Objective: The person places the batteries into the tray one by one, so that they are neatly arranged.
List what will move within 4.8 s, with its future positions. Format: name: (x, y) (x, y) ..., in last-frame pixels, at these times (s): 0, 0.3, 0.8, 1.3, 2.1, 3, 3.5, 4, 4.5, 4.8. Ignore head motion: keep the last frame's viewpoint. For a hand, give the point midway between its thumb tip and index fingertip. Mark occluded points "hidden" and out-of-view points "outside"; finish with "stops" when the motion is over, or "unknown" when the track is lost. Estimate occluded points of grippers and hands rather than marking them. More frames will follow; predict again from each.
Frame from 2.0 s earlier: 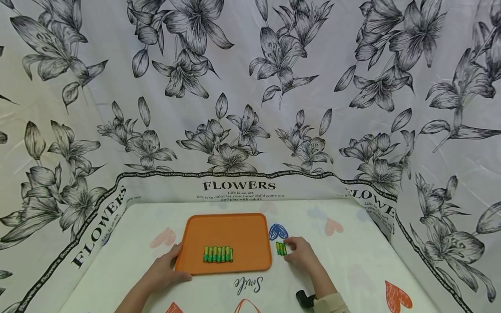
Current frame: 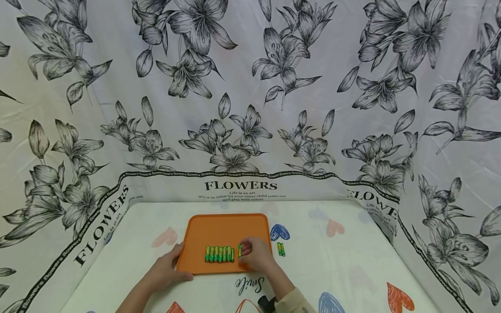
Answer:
green and yellow battery: (283, 249) (283, 249) (283, 249) (283, 249) (283, 249) (283, 248) (281, 244) (263, 243) (245, 249) (240, 252)
right hand: (233, 255) (230, 257) (229, 257) (237, 248) (276, 248) (278, 252) (275, 248) (256, 245) (238, 253) (233, 256)

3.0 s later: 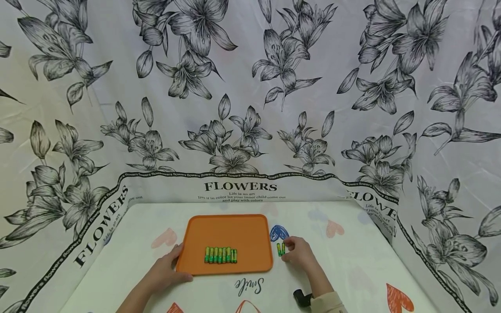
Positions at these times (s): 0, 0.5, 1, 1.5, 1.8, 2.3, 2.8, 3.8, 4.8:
green and yellow battery: (283, 249) (281, 244) (263, 243) (245, 250) (239, 253) stops
right hand: (278, 253) (275, 248) (256, 246) (238, 253) (233, 257) (232, 257) (240, 253) (274, 248) (272, 251)

